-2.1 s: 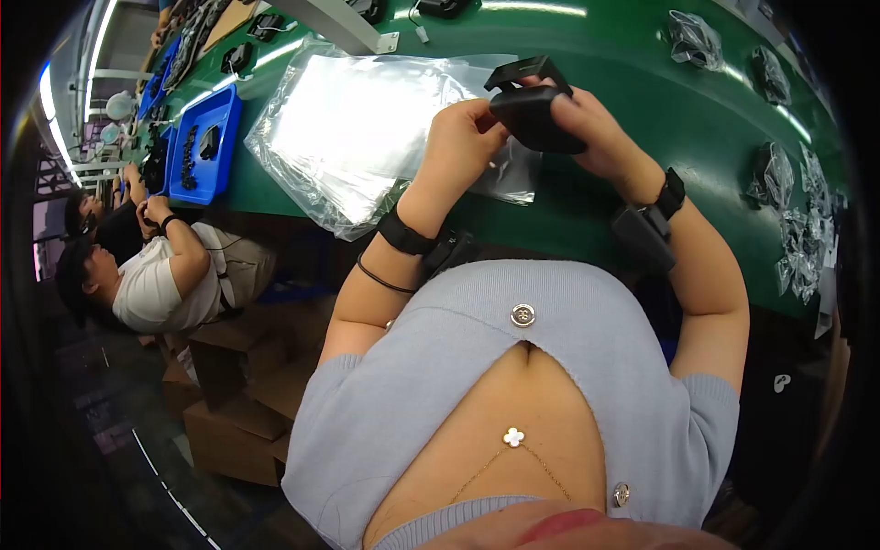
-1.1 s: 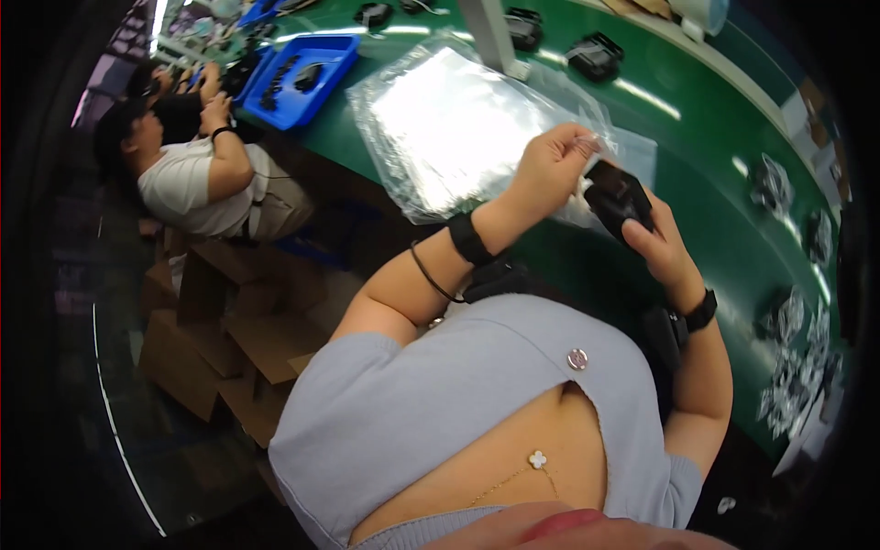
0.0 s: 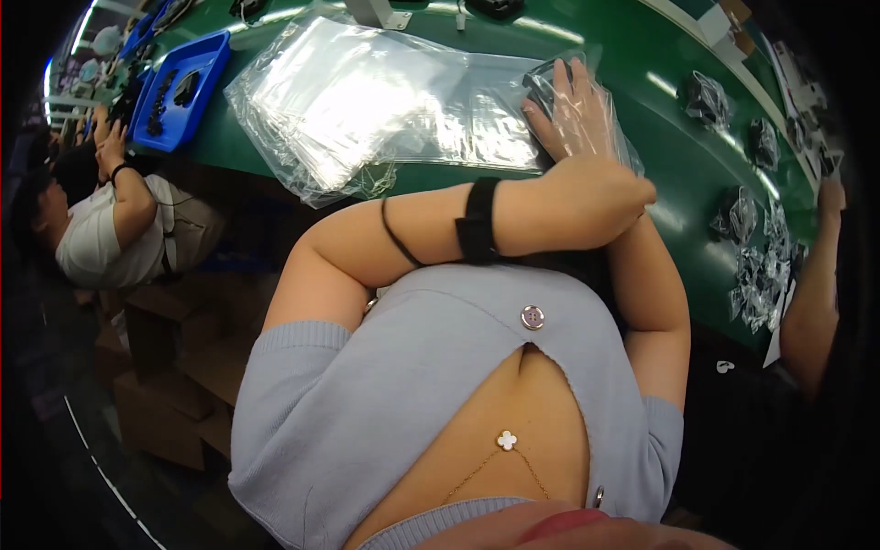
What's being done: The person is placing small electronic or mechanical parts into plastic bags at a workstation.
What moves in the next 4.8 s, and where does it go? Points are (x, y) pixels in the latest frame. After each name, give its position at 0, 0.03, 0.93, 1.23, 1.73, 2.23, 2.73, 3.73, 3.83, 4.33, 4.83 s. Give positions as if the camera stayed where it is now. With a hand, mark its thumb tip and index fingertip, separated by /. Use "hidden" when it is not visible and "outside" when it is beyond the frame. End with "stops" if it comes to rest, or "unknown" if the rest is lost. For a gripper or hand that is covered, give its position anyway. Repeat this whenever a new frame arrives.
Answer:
black device with bracket and cable: (547, 88) (545, 87) (600, 81) (599, 93) (577, 103) (566, 151) (570, 123) (680, 80) stops
black device with bracket and cable: (495, 5) (495, 5) (495, 5) (495, 5) (495, 5) (495, 5) (495, 5) (495, 5) outside (562, 7) (582, 11)
clear plastic bag: (580, 117) (578, 113) (608, 96) (607, 109) (616, 133) (604, 157) (579, 119) (680, 80) stops
left hand: (628, 194)/(643, 170) (634, 195)/(648, 167) (541, 53)/(529, 56) (528, 89)/(519, 90) (525, 121)/(534, 107) (543, 126)/(534, 110) (540, 123)/(542, 98) (552, 174)/(564, 123) (552, 173)/(564, 124) (550, 175)/(565, 131) (548, 150)/(565, 137)
right hand: (541, 102)/(565, 60) (547, 109)/(570, 66) (582, 91)/(612, 61) (604, 105)/(620, 82) (698, 203)/(719, 188) (681, 172)/(677, 170) (620, 115)/(621, 107) (591, 25)/(582, 3) (552, 32)/(542, 20) (573, 6)/(585, 7) (579, 30)/(596, 15)

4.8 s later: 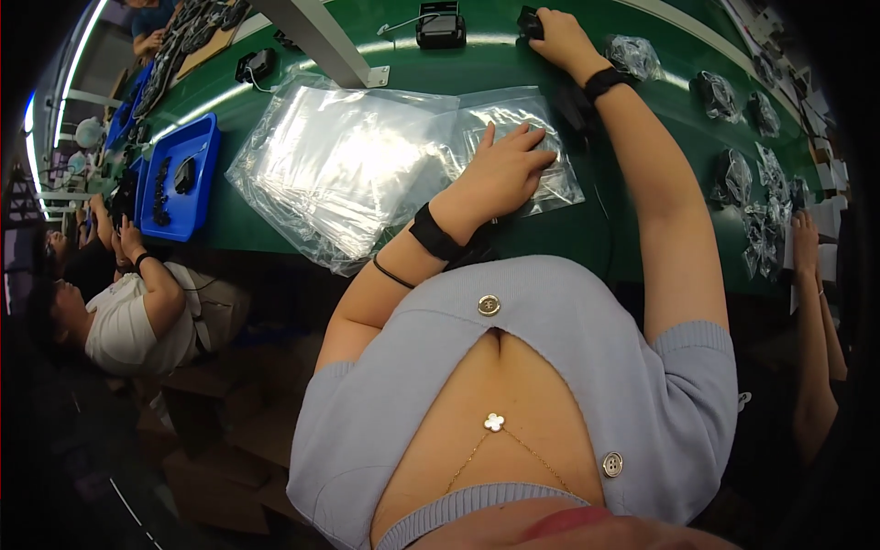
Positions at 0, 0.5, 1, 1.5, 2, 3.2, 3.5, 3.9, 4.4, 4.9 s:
black device with bracket and cable: (532, 25) (630, 94) (630, 110) (582, 149) (581, 156) (639, 128) (592, 181) (557, 136) (522, 145) (554, 132)
clear plastic bag: (512, 140) (514, 142) (506, 149) (503, 163) (507, 104) (519, 173) (530, 180) (510, 114) (546, 151) (577, 157)
left hand: (540, 172)/(552, 155) (555, 167)/(532, 162) (533, 154)/(522, 153) (497, 135)/(505, 138) (546, 159)/(559, 156) (498, 143)/(500, 137) (528, 158)/(530, 153) (564, 186)/(570, 181) (622, 206)/(630, 200) (490, 130)/(472, 123)
right hand: (533, 37)/(544, 17) (617, 98)/(614, 79) (608, 120)/(603, 86) (569, 158)/(543, 128) (551, 167)/(546, 99) (647, 152)/(623, 88) (595, 192)/(577, 145) (547, 160)/(542, 116) (528, 168)/(512, 123) (566, 152)/(553, 113)

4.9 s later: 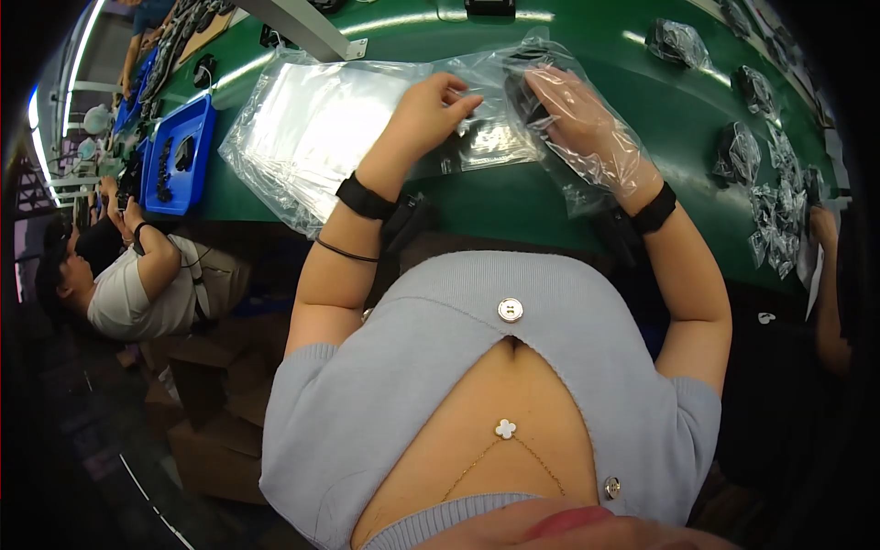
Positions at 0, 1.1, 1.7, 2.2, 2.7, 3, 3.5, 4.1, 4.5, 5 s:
black device with bracket and cable: (531, 91) (513, 78) (500, 114) (514, 120) (496, 55) (597, 14) (667, 43) stops
black device with bracket and cable: (490, 5) (490, 5) (490, 5) (490, 5) (490, 5) (490, 5) outside outside outside (630, 57)
clear plastic bag: (557, 117) (538, 99) (519, 108) (522, 116) (494, 51) (595, 13) (667, 43) stops
clear plastic bag: hidden hidden hidden (485, 104) (485, 104) (485, 104) (485, 104) (485, 104) (485, 104) (500, 135)
left hand: (469, 93)/(452, 88) (460, 126)/(456, 102) (475, 102)/(460, 95) (486, 121)/(475, 94) (493, 87)/(490, 76) (514, 143)/(510, 95) (516, 165)/(521, 110) unknown
right hand: (552, 116)/(531, 73) (638, 130)/(640, 96) (639, 122)/(632, 113) (595, 87)/(605, 90) (521, 83)/(521, 64) (601, 17)/(606, 24) outside outside outside (648, 34)/(631, 31)

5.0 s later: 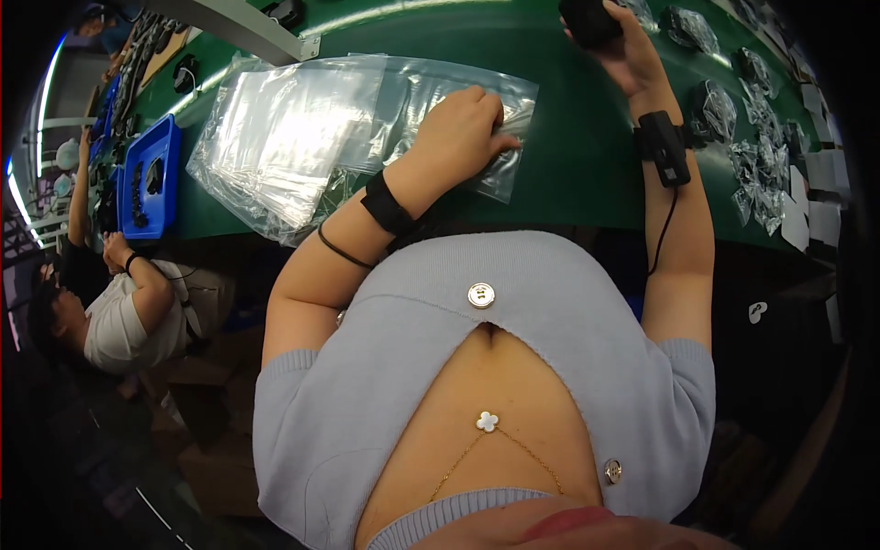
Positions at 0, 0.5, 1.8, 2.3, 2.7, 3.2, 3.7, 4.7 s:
black device with bracket and cable: (588, 21) (518, 97) (485, 82) (490, 65) (441, 104) (463, 90) (474, 75) (470, 85)
clear plastic bag: (465, 117) (441, 118) (456, 78) (466, 69) (448, 109) (505, 100) (508, 90) (494, 100)
left hand: (513, 128)/(496, 119) (462, 98)/(472, 97) (491, 127)/(502, 115) (508, 115)/(524, 100) (567, 137)/(586, 133) (427, 79)/(411, 65) (424, 109)/(407, 101) (420, 122)/(416, 101)
right hand: (609, 1)/outside (533, 114)/(515, 83) (496, 122)/(497, 79) (497, 98)/(469, 82) (464, 121)/(440, 79) (476, 116)/(465, 56) (546, 116)/(532, 65) (573, 146)/(564, 128)

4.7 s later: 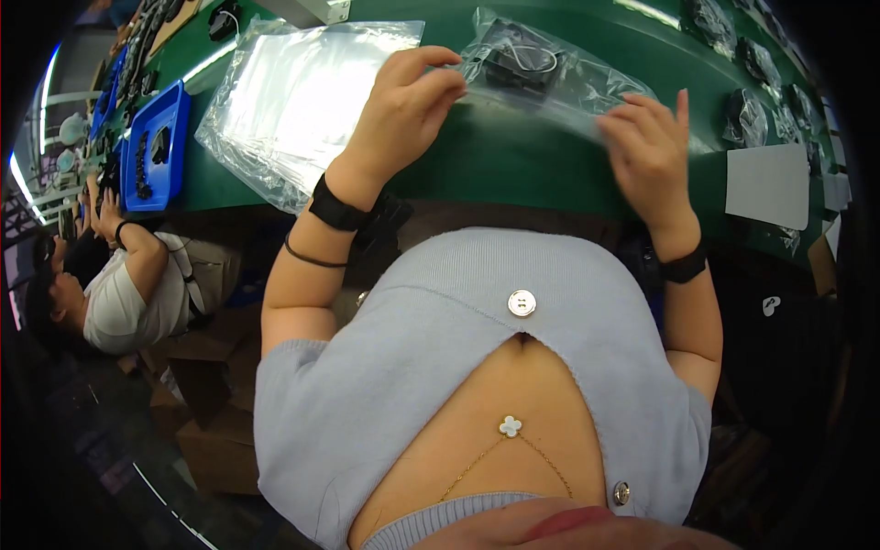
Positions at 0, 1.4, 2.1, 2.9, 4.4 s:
black device with bracket and cable: (520, 59) (505, 7) outside stops
black device with bracket and cable: hidden outside outside outside (564, 14)
clear plastic bag: (553, 77) (506, 12) outside stops
left hand: (461, 93)/(460, 70) (483, 54)/(467, 31) (509, 84)/(508, 78) (510, 97)/(509, 92) (405, 105)/(394, 112)
right hand: (618, 136)/(613, 116) (503, 15)/(502, 14) outside outside (576, 4)/(545, 6)

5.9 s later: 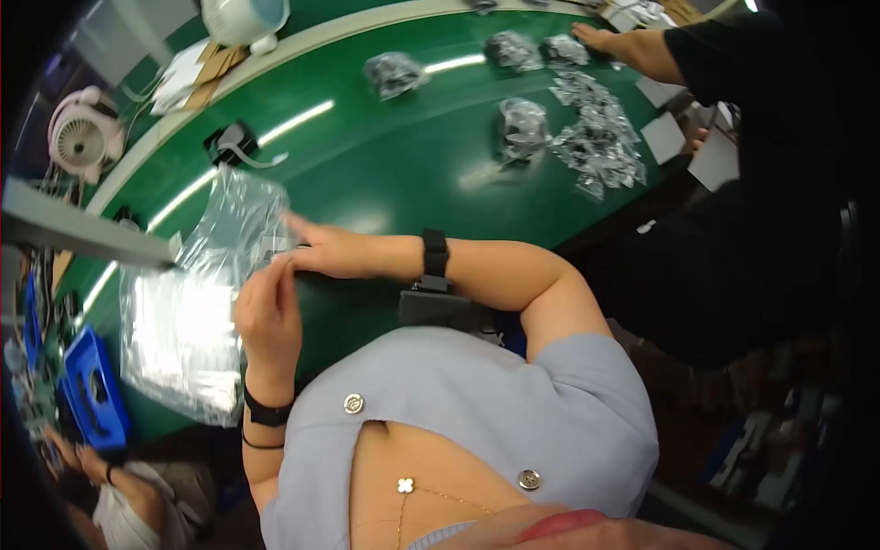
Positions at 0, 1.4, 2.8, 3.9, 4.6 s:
black device with bracket and cable: (285, 250) (292, 218) (316, 171) (303, 231) (309, 214)
clear plastic bag: (245, 224) (297, 212) (345, 177) (336, 223) (305, 211)
left hand: (288, 271)/(287, 263) (389, 284)/(379, 279) (277, 227)/(274, 215) (297, 266)/(285, 264) (294, 240)/(281, 222)
right hand: (291, 252)/(284, 203) (282, 234)/(285, 164) (325, 193)/(321, 137) (426, 210)/(417, 197) (325, 198)/(319, 190)

